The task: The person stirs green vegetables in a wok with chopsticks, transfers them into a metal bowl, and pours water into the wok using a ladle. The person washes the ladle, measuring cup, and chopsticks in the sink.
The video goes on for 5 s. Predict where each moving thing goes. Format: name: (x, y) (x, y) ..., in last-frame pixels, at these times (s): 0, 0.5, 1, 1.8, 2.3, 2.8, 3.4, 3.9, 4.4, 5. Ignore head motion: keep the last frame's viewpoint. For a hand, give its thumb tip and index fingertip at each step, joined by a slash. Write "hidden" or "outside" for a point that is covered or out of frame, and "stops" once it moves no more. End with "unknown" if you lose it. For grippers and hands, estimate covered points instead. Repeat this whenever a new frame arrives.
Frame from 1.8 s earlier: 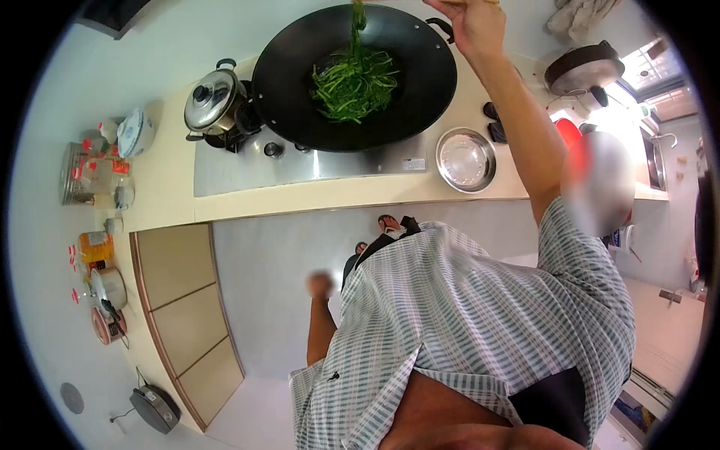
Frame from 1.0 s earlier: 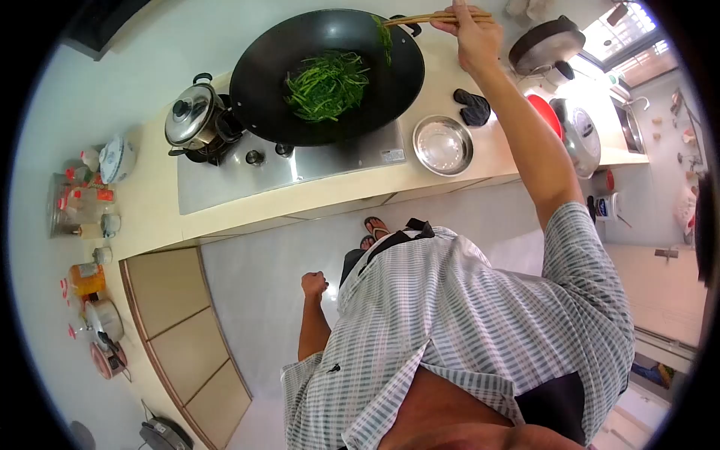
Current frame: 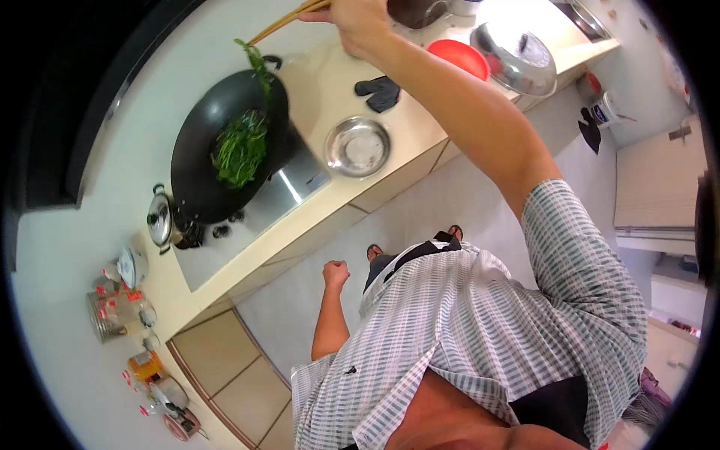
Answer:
pair of wooden chopsticks: (287, 19) hidden hidden hidden hidden (625, 56) (558, 38) (407, 4) (306, 26) (229, 58)
single green vegetable strand: (258, 64) hidden hidden (649, 117) hidden hidden hidden hidden hidden hidden

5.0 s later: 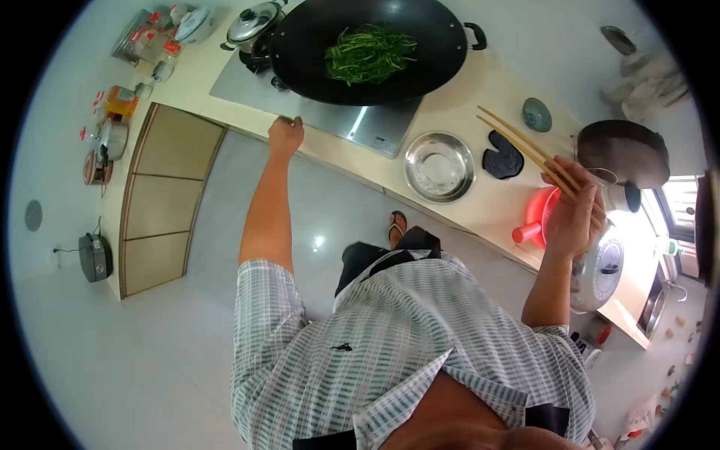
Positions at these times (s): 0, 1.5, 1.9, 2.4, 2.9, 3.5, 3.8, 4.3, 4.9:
pair of wooden chopsticks: (538, 156) (488, 139) (501, 132) (523, 148) (571, 177) (547, 182) (542, 179) (537, 176) (533, 171)
shallow metal bowl: (439, 166) (439, 166) (439, 166) (439, 166) (462, 137) (376, 48) (374, 41) (364, 32) (372, 48)
left hand: (299, 117)/(291, 125) (307, 100)/(316, 86) (352, 148)/(351, 140) (408, 171)/(402, 172) (417, 126)/(408, 128) (343, 39)/(336, 40) (346, 33)/(344, 29) (341, 28)/(336, 26) (337, 53)/(337, 55)
right hand: (595, 190)/(573, 167) (535, 161)/(519, 142) (553, 165)/(536, 145) (570, 175)/(552, 159) (611, 223)/(600, 198) (585, 220)/(575, 200) (578, 214)/(568, 196) (573, 208)/(562, 191) (571, 203)/(559, 186)

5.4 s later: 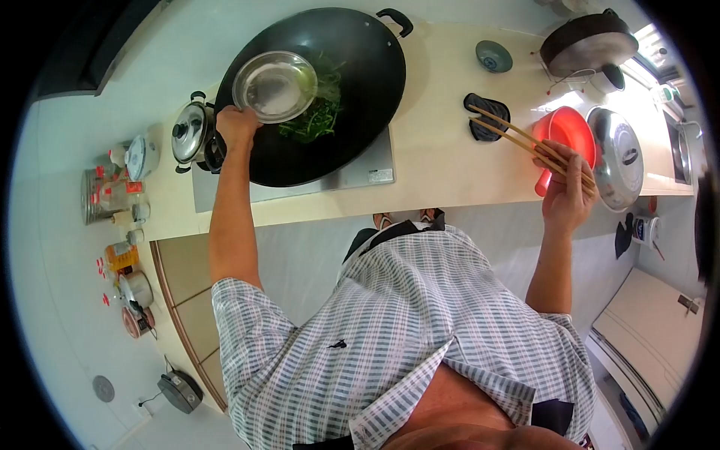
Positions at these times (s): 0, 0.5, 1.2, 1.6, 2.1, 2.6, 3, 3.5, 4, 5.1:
pair of wooden chopsticks: (530, 144) (531, 144) (538, 147) (383, 24) (324, 33) (318, 47) (352, 70) (350, 46) (501, 139) (516, 156)
shallow metal bowl: (274, 87) (306, 89) (272, 68) (278, 76) (310, 75) (326, 87) (329, 102) (311, 107) (332, 96) (318, 103)
left hand: (247, 111)/(248, 115) (271, 107)/(271, 108) (246, 84)/(239, 90) (246, 99)/(245, 111) (243, 129)/(249, 135) (246, 227)/(249, 226) (242, 203)/(248, 202) (320, 133)/(316, 135) (363, 111)/(359, 103) (275, 121)/(270, 116)
right hand: (579, 159)/(561, 146) (580, 159)/(560, 145) (572, 144)/(554, 143) (374, 40)/(394, 36) (336, 44)/(342, 41) (334, 55)/(337, 46) (364, 76)/(370, 77) (350, 57)/(366, 54) (465, 98)/(482, 112) (486, 126)/(497, 137)

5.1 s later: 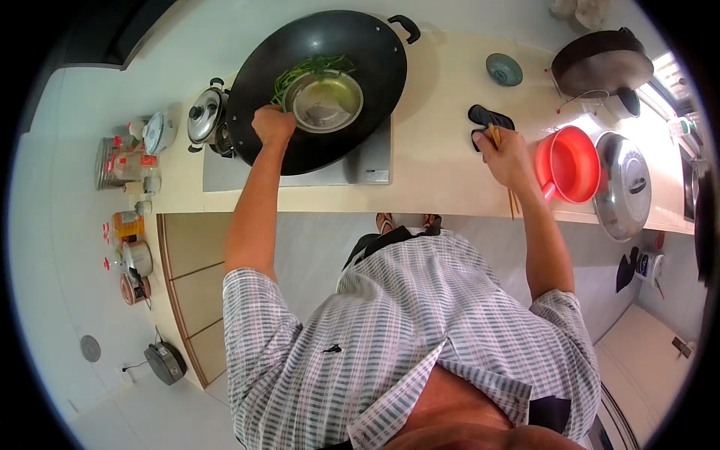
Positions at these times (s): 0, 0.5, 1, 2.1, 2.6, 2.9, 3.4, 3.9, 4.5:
pair of wooden chopsticks: (505, 169) (516, 177) (512, 168) (523, 136) (558, 91) (548, 107) (400, 45) (299, 76) (308, 85)
shallow metal bowl: (323, 101) (317, 94) (314, 100) (301, 114) (403, 138) (460, 176) (429, 154) stops
bunch of green vegetables: (304, 73) (304, 73) (304, 73) (304, 73) (304, 73) (304, 73) (304, 73) (264, 105) (261, 116)
left hand: (283, 114)/(279, 109) (280, 90)/(284, 84) (284, 89)/(287, 84) (252, 117)/(243, 115) (353, 164)/(342, 159) (429, 176)/(422, 176) (411, 180)/(409, 184) (332, 219)/(337, 223) (319, 213)/(322, 216)
right hand: (478, 137)/(488, 148) (490, 143)/(497, 153) (488, 143)/(495, 152) (575, 125)/(545, 108) (619, 127)/(593, 106) (599, 127)/(581, 112) (407, 17)/(405, 28) (300, 44)/(305, 51) (309, 47)/(318, 59)

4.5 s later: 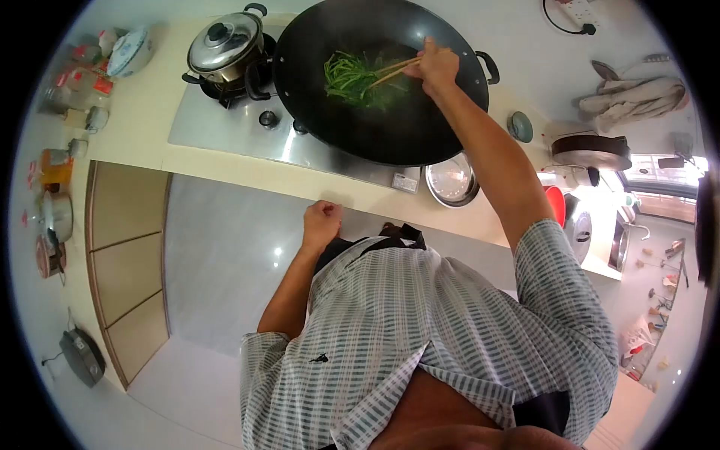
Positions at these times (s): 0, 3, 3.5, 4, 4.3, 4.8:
pair of wooden chopsticks: (394, 70) hidden hidden hidden (524, 114) (510, 80)
shallow metal bowl: (452, 179) hidden hidden hidden (452, 134) (392, 183)
bunch of green vegetables: (362, 79) hidden hidden hidden (462, 147) (329, 161)

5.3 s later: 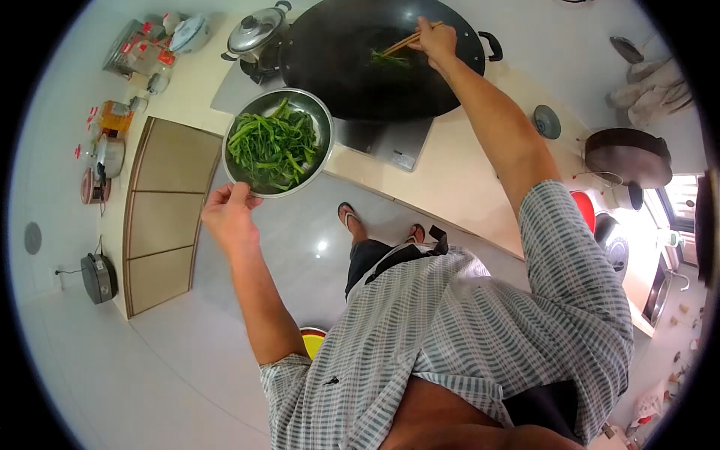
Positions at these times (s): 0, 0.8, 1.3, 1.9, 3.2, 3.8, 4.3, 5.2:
pair of wooden chopsticks: (408, 40) (331, 26) (577, 247) (525, 238) (478, 206) (485, 205) (485, 205) hidden
shallow metal bowl: (278, 143) (296, 143) (451, 202) (457, 196) (442, 185) stops
bunch of green vegetables: (273, 145) (289, 145) (444, 200) (453, 193) (437, 183) stops
red plastic ladle: (583, 211) (583, 211) (583, 211) (583, 211) (583, 211) (593, 286) (565, 103) (280, 38)
left hand: (241, 183)/(240, 183) (251, 175)/(250, 177) (398, 215)/(395, 213) (418, 203)/(414, 201) (407, 190)/(404, 189) (358, 210)/(358, 213) (298, 228)/(298, 233) (287, 251)/(287, 248)
right hand: (418, 19)/(417, 28) outside (607, 269)/(598, 247) (546, 242)/(534, 234) (492, 213)/(482, 211) (535, 276)/(521, 265) (547, 241)/(549, 224) (348, 84)/(362, 79)

